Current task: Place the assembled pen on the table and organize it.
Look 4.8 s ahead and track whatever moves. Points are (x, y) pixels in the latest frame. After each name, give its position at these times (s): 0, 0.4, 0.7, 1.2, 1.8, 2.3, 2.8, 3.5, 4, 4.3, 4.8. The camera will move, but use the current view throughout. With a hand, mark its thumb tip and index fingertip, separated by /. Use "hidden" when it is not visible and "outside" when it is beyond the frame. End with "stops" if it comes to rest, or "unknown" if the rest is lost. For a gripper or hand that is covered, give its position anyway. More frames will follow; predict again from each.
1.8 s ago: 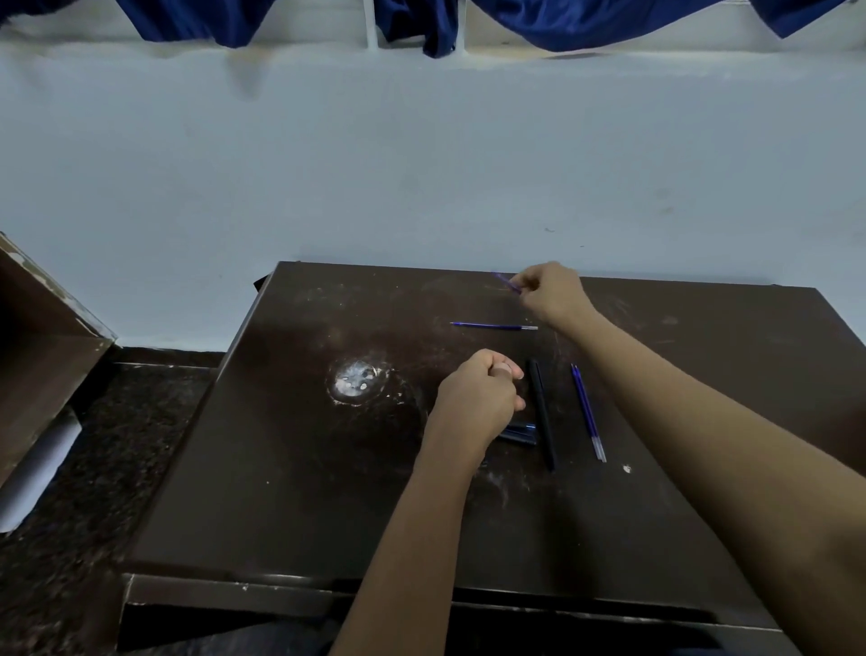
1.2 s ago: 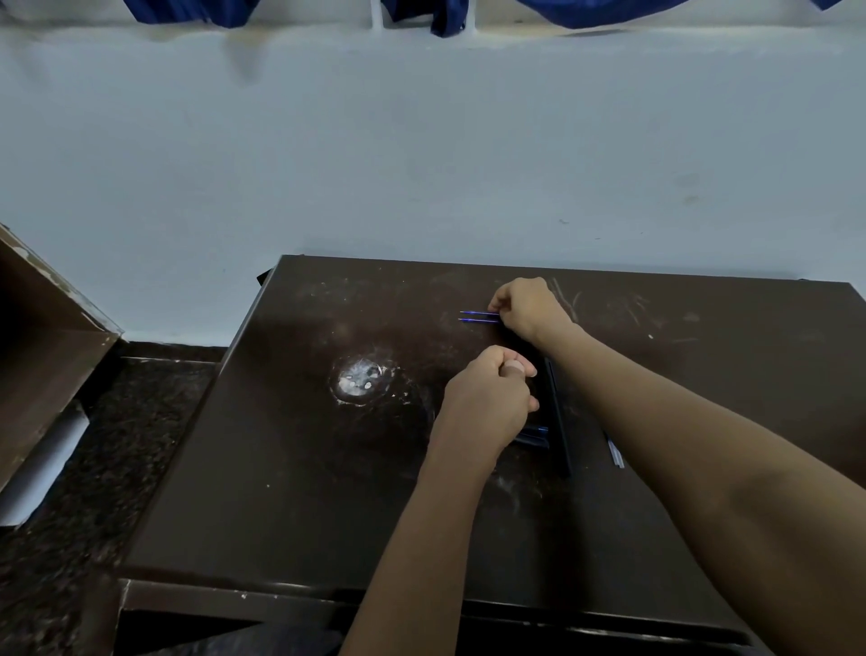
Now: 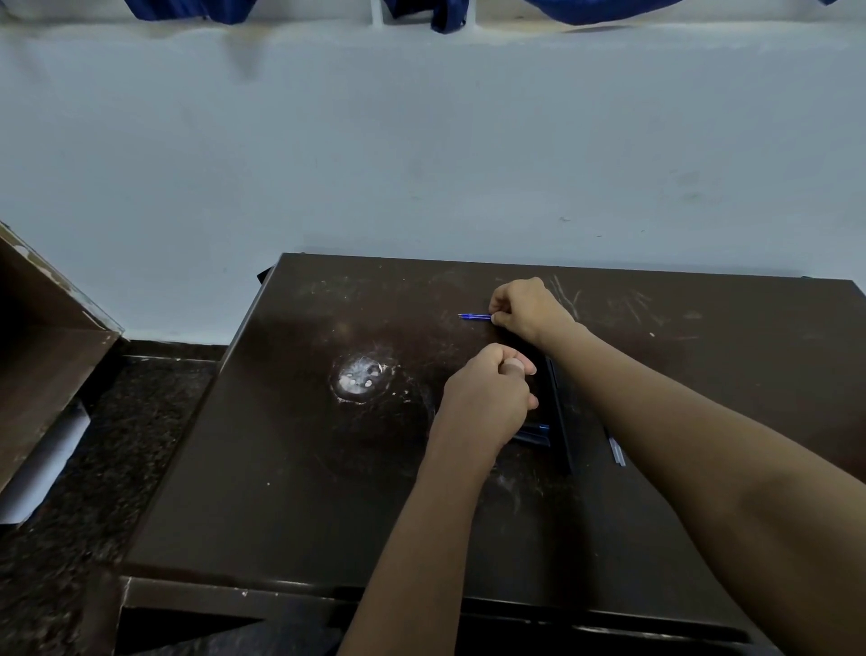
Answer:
blue ink refill: (486, 315) (502, 314) (539, 320) (546, 320) stops
blue ink refill: (614, 450) (614, 450) (614, 450) (653, 427) (687, 320) (646, 317) (596, 335) (597, 321) (600, 331) hidden hidden
black pen barrel: (513, 363) (513, 363) (521, 364) (522, 369) (516, 360) (516, 352) (506, 347) (508, 343) (511, 349) (518, 349) (523, 349)
black pen grip with blue tip: (534, 427) (534, 427) (534, 427) (534, 427) (534, 427) (534, 427) (516, 423) (617, 281) (574, 297) (548, 322) (564, 315)
left hand: (510, 355)/(538, 364) (511, 357)/(538, 365) (519, 360)/(540, 367) (521, 375)/(543, 381) (509, 357)/(535, 373) (515, 346)/(530, 354) (499, 338)/(527, 356) (497, 334)/(523, 348) (503, 342)/(527, 354) (505, 344)/(532, 358) (509, 351)/(526, 364)
right hand: (499, 315)/(494, 314) (506, 313)/(503, 310) (555, 320)/(551, 313) (593, 407)/(618, 405) (606, 308)/(598, 332) (540, 328)/(530, 340) (526, 442)/(518, 409) (594, 283)/(595, 279) (556, 307)/(550, 293) (536, 331)/(527, 318) (545, 320)/(539, 309)

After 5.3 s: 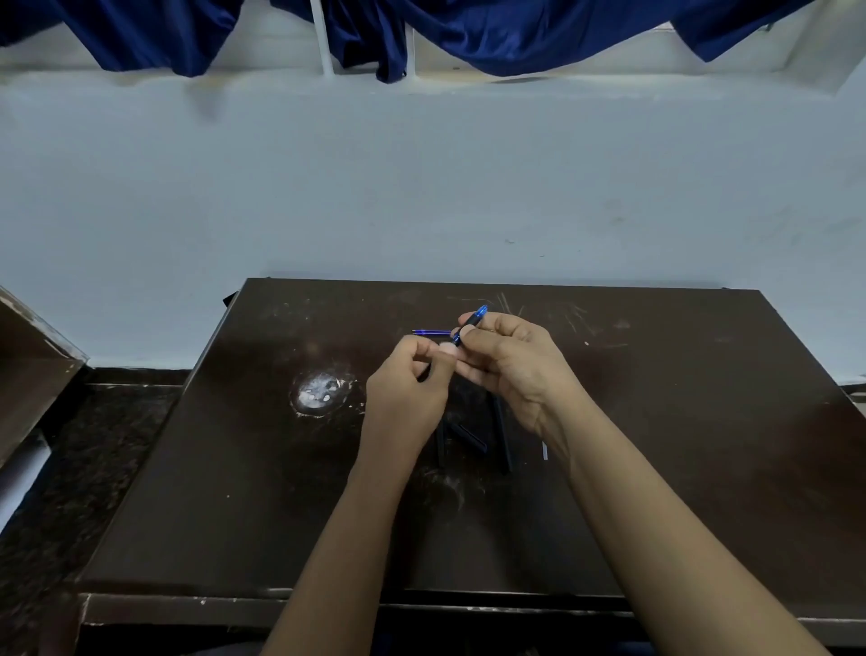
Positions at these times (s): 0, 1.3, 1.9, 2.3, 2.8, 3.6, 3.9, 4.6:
black pen barrel: (429, 369) (445, 361) (445, 356) (442, 364) (451, 353) (432, 353) (436, 356) (441, 369)
black pen grip with blue tip: (470, 325) (470, 321) (468, 321) (467, 321) (466, 323) (445, 331) (448, 333) (459, 351)
black pen cap: (467, 436) (467, 436) (467, 436) (467, 436) (467, 436) (467, 436) (458, 429) (504, 329)
left hand: (445, 341)/(448, 358) (432, 334)/(461, 371) (432, 332)/(454, 362) (425, 328)/(461, 370) (442, 344)/(468, 379) (416, 350)/(440, 367) (416, 353)/(439, 368) (420, 367)/(445, 380)
right hand: (458, 331)/(453, 326) (459, 327)/(455, 322) (453, 326)/(456, 329) (453, 325)/(459, 334) (452, 329)/(454, 340) (459, 334)/(450, 353) (462, 442)/(464, 416) (514, 326)/(494, 313)

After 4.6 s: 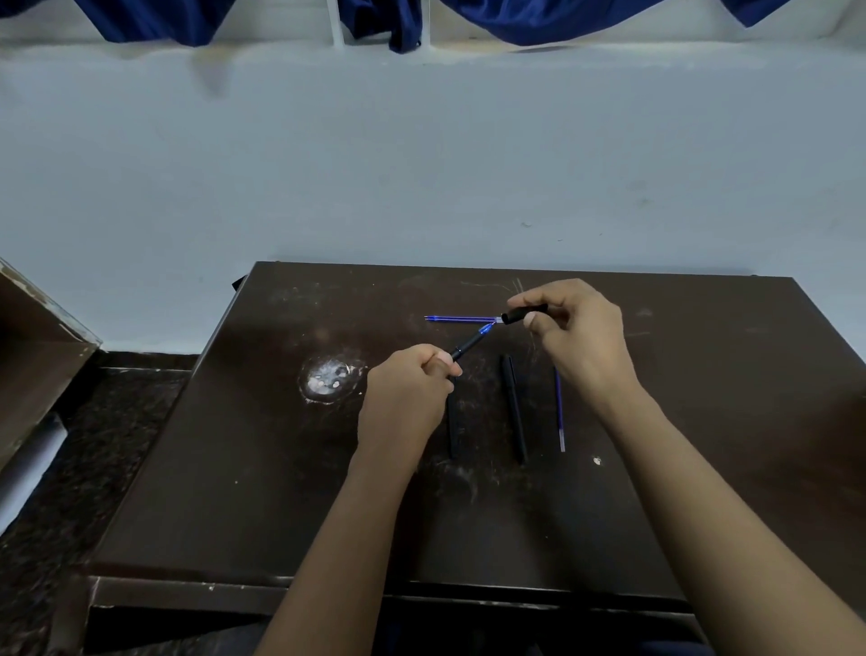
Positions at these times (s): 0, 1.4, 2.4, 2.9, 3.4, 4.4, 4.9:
black pen barrel: (456, 356) (475, 387) (487, 385) (491, 381) (493, 378) (497, 426) (497, 426)
black pen cap: (525, 314) (493, 350) (487, 371) (492, 367) (493, 366) (493, 359) hidden
black pen barrel: (452, 427) (452, 373) (456, 414) (457, 414) (457, 415) (439, 356) (465, 360)
black pen cap: hidden (450, 361) (451, 360) (452, 360) (452, 360) (440, 313) (477, 347)
left hand: (434, 353)/(461, 367) (477, 418)/(475, 400) (444, 362)/(438, 349) (448, 361)/(442, 350) (447, 363)/(442, 352) (428, 329)/(438, 333) (466, 347)/(477, 363)
right hand: (534, 312)/(513, 297) (462, 380)/(480, 376) (482, 429)/(482, 400) (485, 423)/(484, 395) (488, 421)/(488, 393) (438, 414)/(425, 410) (477, 330)/(474, 351)

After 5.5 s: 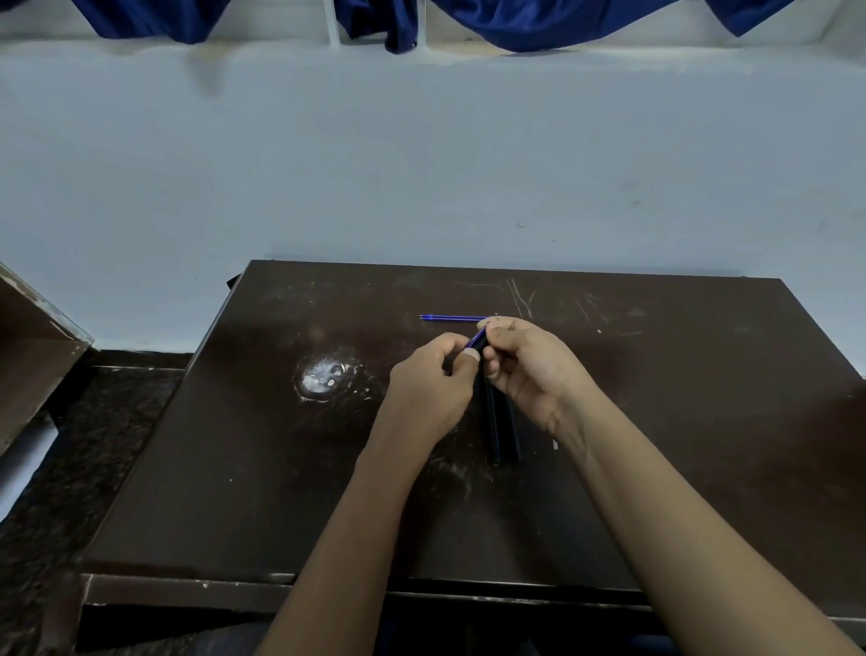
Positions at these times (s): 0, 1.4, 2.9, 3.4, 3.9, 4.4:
black pen cap: (478, 339) hidden (457, 416) stops
black pen grip with blue tip: hidden (474, 336) (457, 327) (458, 326) (459, 327) (505, 311)
left hand: (470, 342)/(481, 345) (453, 358)/(467, 373) (448, 346)/(473, 363) (445, 345)/(458, 342) (449, 349)/(460, 343) (451, 361)/(476, 358)
right hand: (486, 335)/(477, 328) (452, 333)/(459, 352) (463, 322)/(442, 326) (450, 324)/(450, 335) (447, 327)/(444, 335) (505, 315)/(500, 297)

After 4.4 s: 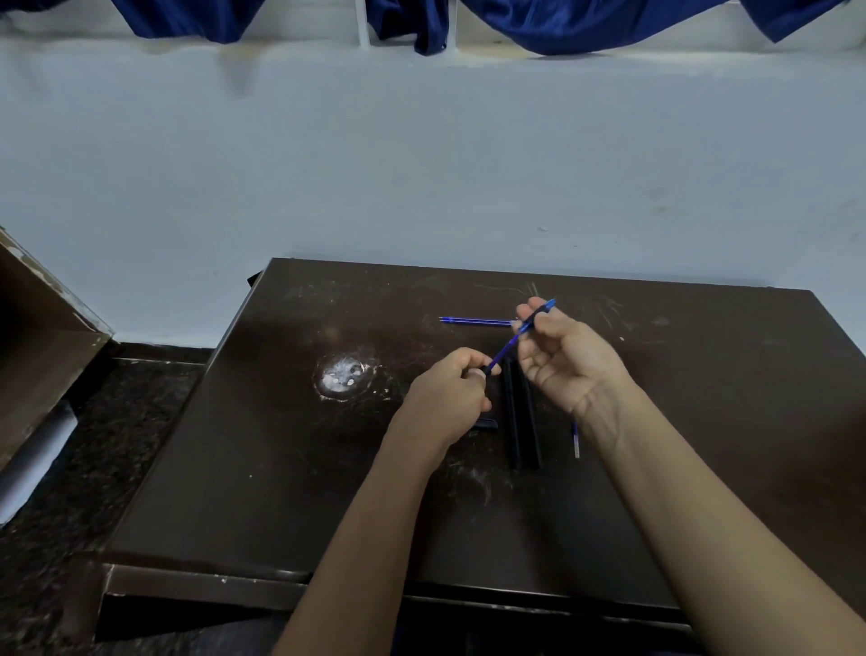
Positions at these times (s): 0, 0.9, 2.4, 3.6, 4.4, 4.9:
black pen barrel: (486, 371) (444, 353) (460, 342) (460, 343) (473, 361) (484, 352)
black pen grip with blue tip: (537, 315) (484, 414) stops
blue ink refill: (505, 350) (450, 326) (456, 309) (469, 312) (487, 311) (487, 311)
blue ink refill: (575, 438) (575, 438) (575, 438) (575, 438) (580, 412) (582, 273)
left hand: (475, 365)/(501, 362) (436, 346)/(455, 340) (454, 344)/(470, 332) (451, 342)/(467, 332) (474, 361)/(493, 367) (469, 347)/(495, 360)
right hand: (531, 320)/(526, 301) (484, 364)/(470, 359) (487, 309)/(468, 314) (499, 307)/(480, 308) (568, 404)/(578, 401) (568, 274)/(556, 280)

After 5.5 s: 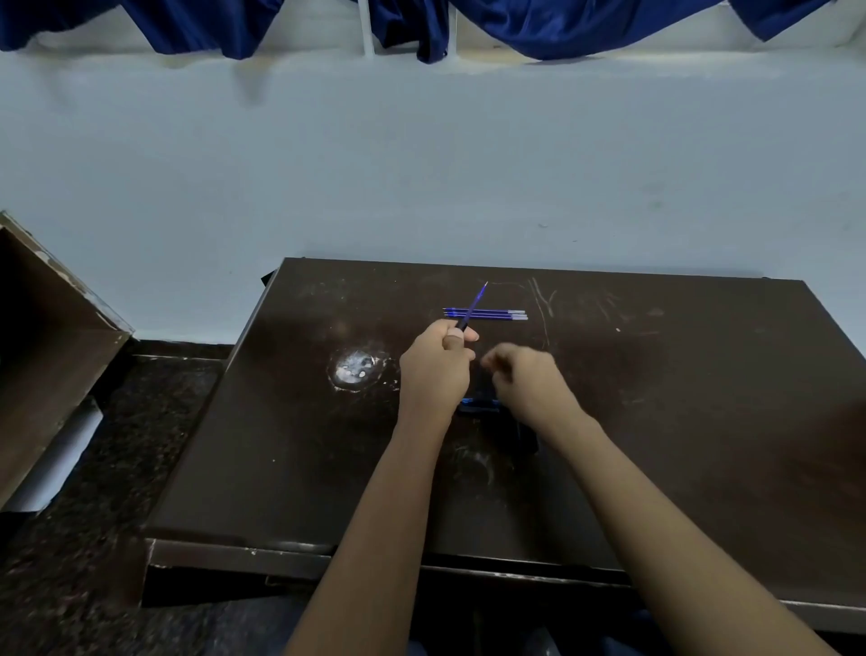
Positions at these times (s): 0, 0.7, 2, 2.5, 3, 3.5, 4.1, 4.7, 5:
black pen barrel: (460, 329) (472, 333) (481, 339) (466, 345) (479, 338) (481, 338) (476, 344) (483, 337) (482, 337)
black pen grip with blue tip: (478, 402) (553, 290) (508, 310) (504, 305) (504, 304) (501, 306) (498, 306) (501, 313) (505, 310)
left hand: (447, 328)/(475, 333) (462, 328)/(474, 324) (467, 331)/(484, 348) (489, 335)/(471, 346) (462, 314)/(483, 357) (469, 328)/(486, 362) (461, 319)/(485, 351) (472, 329)/(495, 353) (468, 327)/(490, 353)
right hand: (503, 373)/(483, 358) (546, 297)/(548, 297) (497, 320)/(494, 320) (488, 314)/(491, 322) (489, 312)/(491, 321) (486, 316)/(485, 323) (485, 317)/(487, 323) (495, 317)/(478, 304) (483, 309)/(483, 316)

